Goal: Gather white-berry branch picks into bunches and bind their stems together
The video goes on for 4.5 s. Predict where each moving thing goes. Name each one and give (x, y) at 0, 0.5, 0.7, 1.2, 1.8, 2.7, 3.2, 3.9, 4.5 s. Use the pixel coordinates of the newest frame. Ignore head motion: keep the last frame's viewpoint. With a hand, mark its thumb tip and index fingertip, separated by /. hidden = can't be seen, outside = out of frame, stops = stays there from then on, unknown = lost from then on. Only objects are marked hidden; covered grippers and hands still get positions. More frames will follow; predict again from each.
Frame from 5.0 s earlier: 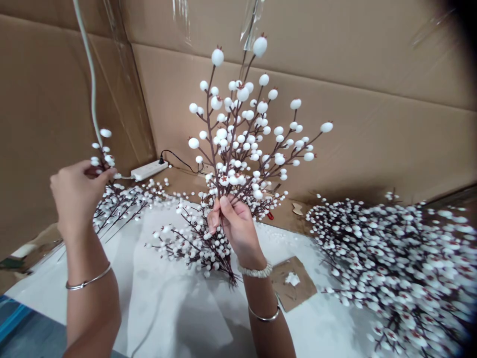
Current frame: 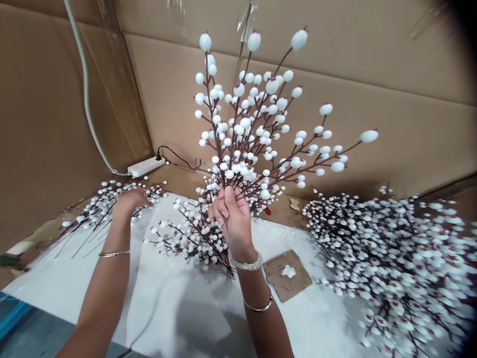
bunch of white-berry branches: (253, 131) (262, 130) (264, 131) (242, 140) (204, 140) (226, 136) (233, 140) (260, 139) (228, 137)
white-berry branch pick: hidden hidden (138, 198) (107, 167) (119, 160) hidden hidden hidden hidden
white-berry branch pick: hidden hidden hidden (153, 210) (153, 210) (153, 210) (153, 210) (148, 205) (148, 150)
right hand: (229, 185)/(221, 199) (235, 183)/(226, 197) (235, 183)/(227, 197) (219, 186)/(211, 200) (190, 200)/(188, 212) (209, 194)/(203, 205) (208, 193)/(204, 205) (227, 187)/(219, 200) (200, 194)/(191, 208)

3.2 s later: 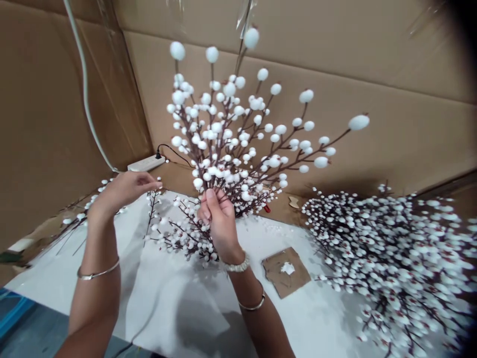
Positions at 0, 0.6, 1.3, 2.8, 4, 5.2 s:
bunch of white-berry branches: (233, 137) (259, 136) (227, 135) (247, 131) (232, 143) (212, 143)
white-berry branch pick: (152, 207) (148, 202) (149, 143) hidden hidden hidden
white-berry branch pick: hidden hidden hidden (131, 190) (107, 155) (159, 142)
left hand: (159, 184)/(152, 181) (158, 197)/(148, 196) (176, 173)/(174, 174) (146, 188)/(136, 189) (136, 164)/(129, 161) (142, 154)/(141, 151)
right hand: (207, 189)/(203, 202) (226, 184)/(218, 197) (200, 191)/(191, 204) (221, 184)/(214, 198) (203, 188)/(196, 204) (201, 193)/(199, 206)

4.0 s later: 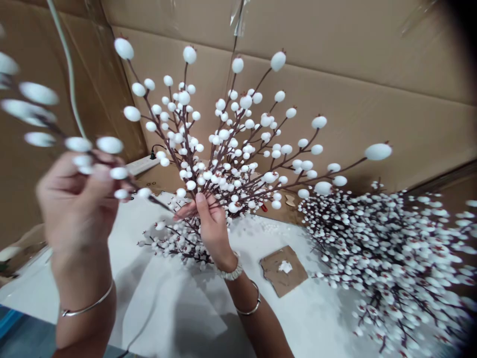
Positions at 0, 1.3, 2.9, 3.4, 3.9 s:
bunch of white-berry branches: (227, 144) (206, 144) (222, 146) (206, 146) (222, 144)
white-berry branch pick: (93, 159) (151, 144) hidden hidden hidden
white-berry branch pick: hidden hidden hidden (107, 170) (152, 132)
left hand: (125, 167)/(118, 165) (134, 157)/(133, 153) unknown
right hand: (198, 191)/(191, 207) (196, 196)/(194, 209) (196, 192)/(186, 205) (189, 200)/(185, 215) (207, 188)/(202, 202)

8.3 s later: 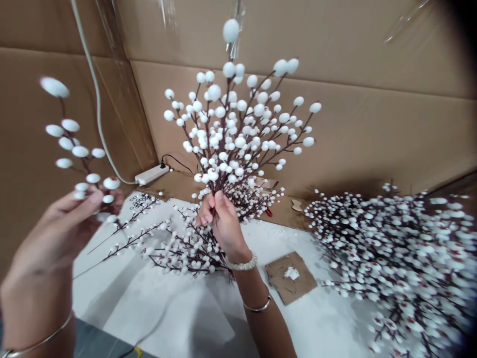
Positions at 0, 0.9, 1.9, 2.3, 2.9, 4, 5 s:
bunch of white-berry branches: (231, 134) (216, 132) (223, 138) (231, 140) (217, 140) (209, 139) (236, 136)
white-berry branch pick: (86, 169) (162, 145) hidden hidden hidden hidden hidden
white-berry branch pick: (127, 223) (127, 223) (127, 223) (133, 212) (146, 151) hidden hidden
left hand: (114, 190)/(118, 193) (171, 154)/(176, 152) (162, 188)/(163, 190) (144, 213)/(132, 218) (167, 180)/(167, 176) (197, 203)/(191, 196) (144, 234)/(138, 236)
right hand: (218, 189)/(210, 207) (206, 193)/(199, 209) (211, 190)/(206, 208) (217, 188)/(211, 205) (201, 194)/(192, 217) (200, 197)/(190, 202) (219, 188)/(214, 203)

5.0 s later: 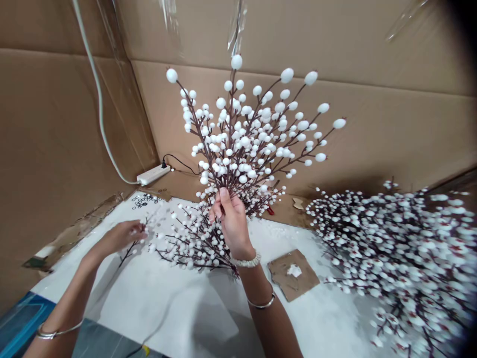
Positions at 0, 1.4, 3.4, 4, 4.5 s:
bunch of white-berry branches: (240, 134) (223, 137) (175, 135) (178, 137) (188, 133)
left hand: (147, 233)/(141, 235) (208, 200)/(191, 187) unknown
right hand: (223, 186)/(218, 201) (211, 191)/(204, 200) (193, 206)/(188, 221) (195, 204)/(192, 219) (201, 201)/(195, 213)

